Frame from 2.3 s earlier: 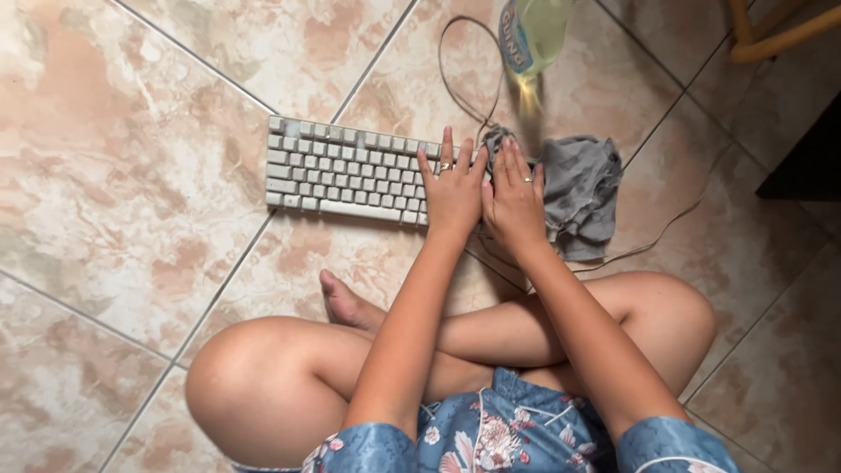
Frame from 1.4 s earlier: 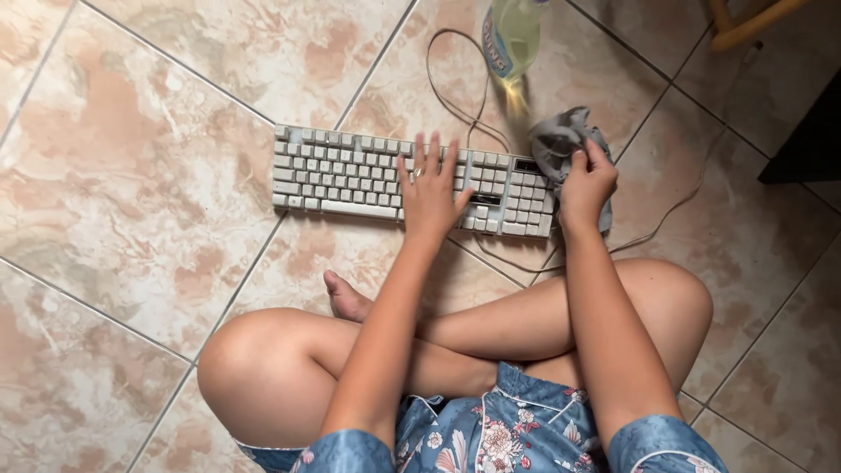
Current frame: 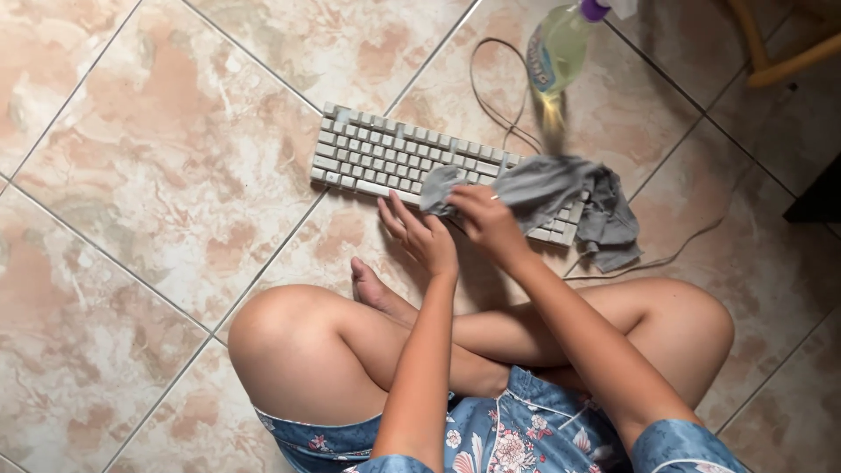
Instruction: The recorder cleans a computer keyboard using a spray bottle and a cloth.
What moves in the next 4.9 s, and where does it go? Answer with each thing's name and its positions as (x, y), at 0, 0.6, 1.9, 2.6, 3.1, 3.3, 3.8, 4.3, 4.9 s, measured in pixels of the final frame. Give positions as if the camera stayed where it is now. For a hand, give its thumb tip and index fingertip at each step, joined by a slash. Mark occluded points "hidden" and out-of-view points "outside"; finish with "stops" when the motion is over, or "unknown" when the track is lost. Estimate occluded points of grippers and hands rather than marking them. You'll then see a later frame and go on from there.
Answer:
white computer keyboard with cable: (449, 175) (490, 180) (538, 182) (535, 183) (534, 184) (532, 186) (537, 182) (536, 187) (521, 182)
gray cleaning cloth: (555, 194) (582, 198) (559, 175) (557, 174) (552, 176) (548, 176) (532, 168) (530, 171) (501, 167)
left hand: (430, 212)/(392, 190) (459, 201)/(435, 176) (411, 203)/(402, 193) (410, 201)/(403, 192) (412, 201)/(402, 194) (411, 204)/(401, 198) (399, 198)/(403, 195) (384, 207)/(401, 201) (426, 213)/(405, 202)
right hand: (471, 211)/(455, 193) (498, 226)/(477, 198) (471, 247)/(454, 214) (468, 246)/(449, 212) (467, 236)/(442, 208) (450, 237)/(433, 215) (430, 227)/(413, 199) (432, 230)/(419, 223) (416, 212)/(396, 188)

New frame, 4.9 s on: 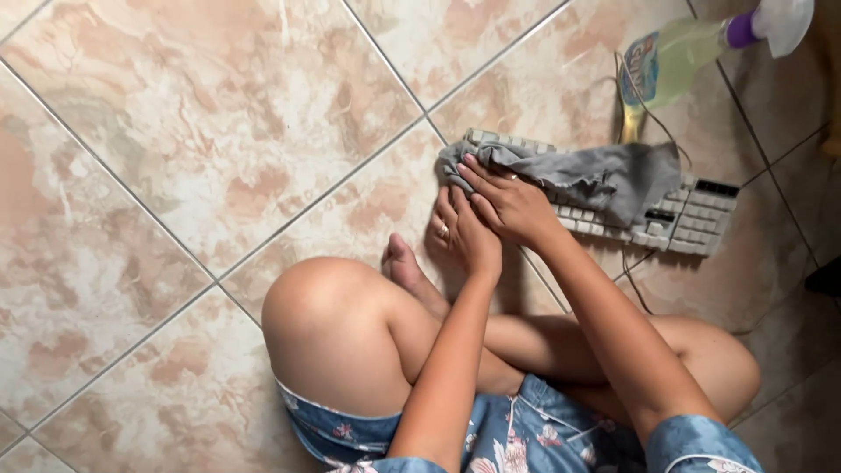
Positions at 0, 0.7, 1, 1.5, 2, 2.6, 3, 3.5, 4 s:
white computer keyboard with cable: (594, 192) (600, 190) (601, 186) (608, 192) (611, 191) (605, 193) (613, 191) (597, 200) (601, 197)
gray cleaning cloth: (585, 173) (605, 163) (594, 159) (616, 162) (621, 158) (530, 174) (788, 231) (734, 193) (760, 183)
left hand: (481, 200)/(460, 183) (489, 197)/(456, 171) (487, 196)/(456, 172) (491, 197)/(459, 173) (531, 201)/(474, 167) (519, 206)/(459, 173) (525, 202)/(469, 166) (600, 244)/(659, 165) (599, 246)/(657, 164)
right hand: (476, 198)/(462, 167) (528, 135)/(520, 119) (493, 157)/(489, 139) (547, 152)/(531, 136) (590, 188)/(612, 154) (550, 223)/(528, 201) (779, 253)/(769, 253) (710, 239)/(711, 197) (734, 217)/(741, 183)

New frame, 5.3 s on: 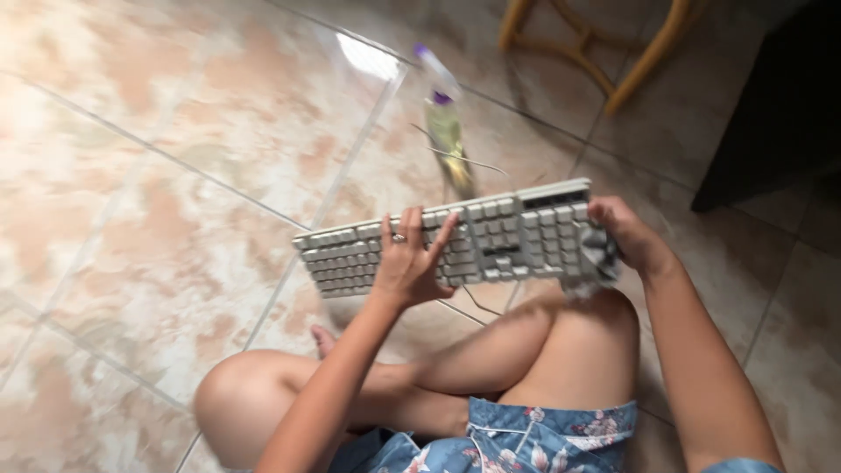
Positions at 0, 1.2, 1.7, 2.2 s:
white computer keyboard with cable: (449, 246) outside hidden outside
gray cleaning cloth: (595, 256) outside outside outside
right hand: (600, 195)/(565, 208) outside unknown

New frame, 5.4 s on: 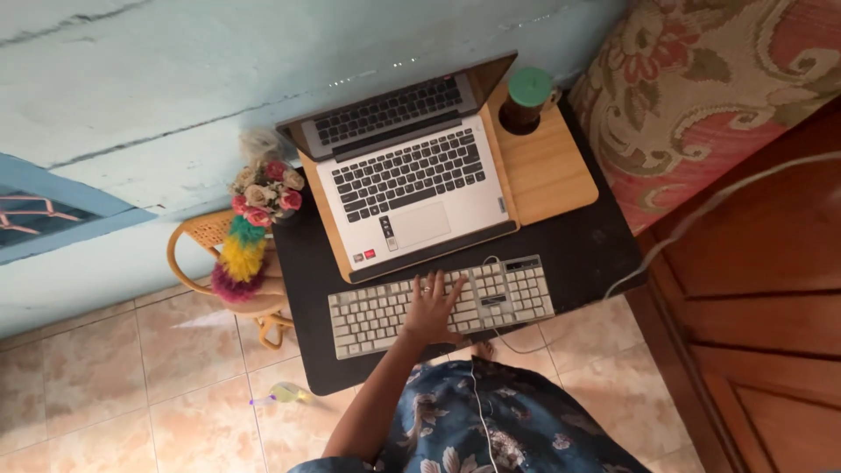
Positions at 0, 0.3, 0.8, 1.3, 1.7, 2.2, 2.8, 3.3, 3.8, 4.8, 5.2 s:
white computer keyboard with cable: (442, 307) (443, 303) (449, 309) (449, 309) (452, 306) (447, 304) (451, 298) (451, 298) (451, 298) (451, 298) (457, 293)
gray cleaning cloth: hidden (682, 319) (568, 327) (598, 335) (519, 346) (513, 335) (557, 313) (574, 310) (591, 306) (585, 282) (566, 319)
left hand: (462, 341)/(462, 275) (465, 332)/(461, 268) (533, 366)/(570, 306) (526, 322)/(547, 314) (482, 289)/(484, 276) (387, 297)/(395, 295) (287, 331)/(300, 321) (308, 312)/(320, 309) (321, 310)/(332, 308) (304, 308)/(307, 311) (471, 340)/(456, 288)
right hand: (833, 245)/(800, 247) (688, 252)/(668, 254) (574, 272)/(567, 270) (628, 283)/(614, 272) (495, 311)/(497, 273) (484, 311)/(484, 287) (546, 276)/(557, 276) (528, 363)/(531, 351) (592, 281)/(581, 271) (596, 251)/(582, 235) (574, 278)/(593, 269)

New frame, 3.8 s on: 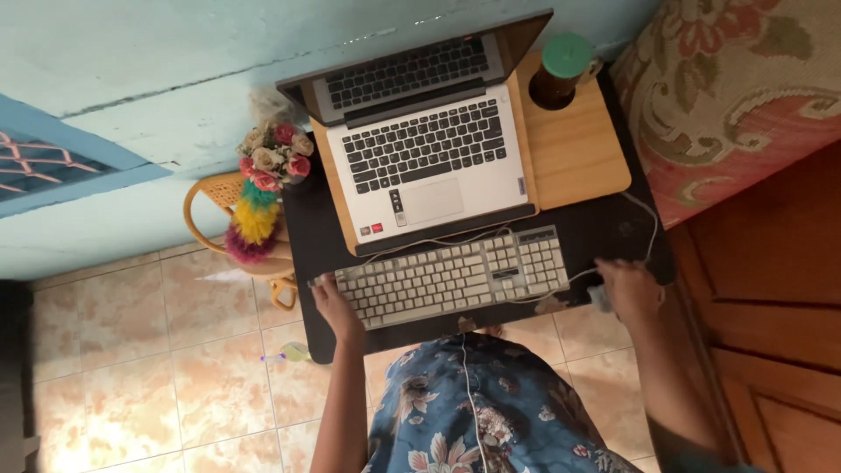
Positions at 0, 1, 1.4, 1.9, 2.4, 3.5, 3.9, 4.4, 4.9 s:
white computer keyboard with cable: (452, 279) (452, 279) (459, 272) (462, 274) (467, 269) (478, 287) stops
gray cleaning cloth: (602, 298) (598, 272) (573, 309) (567, 314) (570, 305) (578, 232) (536, 288) (676, 231) (688, 240)
left hand: (321, 277)/(333, 276) (307, 273)/(310, 276) (472, 321)/(461, 267) (505, 276)/(527, 253) (508, 287)/(524, 251) (532, 303)/(546, 286) (519, 312)/(533, 289) (528, 305)/(540, 285) (531, 314)/(538, 280)
right hand: (606, 272)/(596, 260) (615, 241)/(602, 222) (587, 267)/(610, 259) (577, 278)/(587, 280) (579, 273)/(582, 272) (621, 204)/(623, 202) (538, 239)/(526, 245) (732, 181)/(722, 176) (735, 183)/(726, 178)

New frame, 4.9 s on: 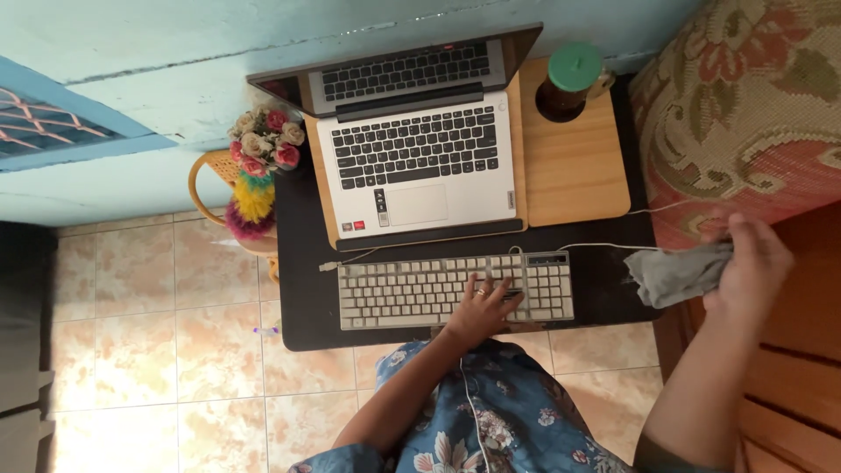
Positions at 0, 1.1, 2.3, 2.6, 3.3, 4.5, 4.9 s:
white computer keyboard with cable: (456, 290) (445, 301) (458, 281) (461, 279) (429, 274) (450, 275) (459, 278)
gray cleaning cloth: (677, 275) (529, 359) (536, 338) (533, 340) (435, 340) (452, 349) (543, 318)
left hand: (510, 327)/(521, 294) (406, 283)/(399, 285) (270, 277)/(260, 282) (273, 281)/(269, 284) (299, 286)/(297, 272) (408, 318)/(400, 286) (387, 294)/(345, 283)
right hand: (736, 221)/(727, 215) (496, 329)/(485, 318) (503, 311)/(503, 271) (504, 309)/(505, 268) (420, 292)/(427, 269) (448, 310)/(446, 286) (552, 260)/(581, 259)

